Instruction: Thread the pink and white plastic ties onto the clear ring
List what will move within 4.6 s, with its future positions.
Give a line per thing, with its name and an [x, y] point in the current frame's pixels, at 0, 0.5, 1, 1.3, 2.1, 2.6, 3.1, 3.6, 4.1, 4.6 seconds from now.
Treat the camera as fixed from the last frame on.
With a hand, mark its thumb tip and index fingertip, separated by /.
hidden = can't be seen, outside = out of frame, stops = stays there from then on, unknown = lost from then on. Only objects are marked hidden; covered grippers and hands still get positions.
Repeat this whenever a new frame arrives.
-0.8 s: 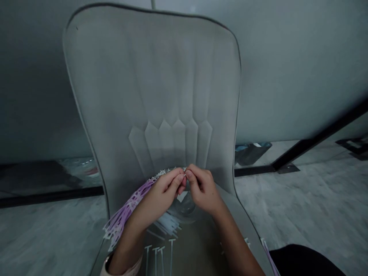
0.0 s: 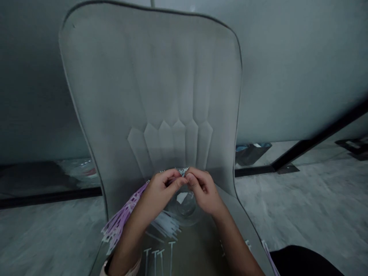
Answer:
right hand: [186, 174]/[191, 189] [191, 169]/[189, 185] stops

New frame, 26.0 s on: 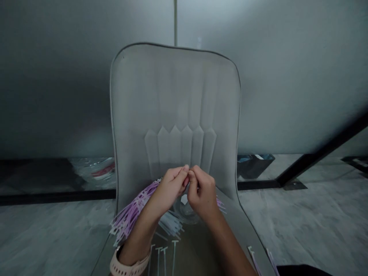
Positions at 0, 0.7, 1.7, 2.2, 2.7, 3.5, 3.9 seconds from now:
pink and white plastic tie: [189, 172] [192, 172] [193, 172] [195, 174] [196, 179] [196, 180] [198, 178]
left hand: [196, 165]/[185, 183] [196, 164]/[187, 182] [193, 173]/[189, 184] [195, 174]/[192, 187] [195, 178]/[194, 192] stops
right hand: [190, 173]/[190, 186] [193, 167]/[197, 181] [194, 167]/[198, 181] [195, 169]/[199, 184] [197, 171]/[198, 186] [198, 173]/[201, 188] [200, 170]/[203, 186]

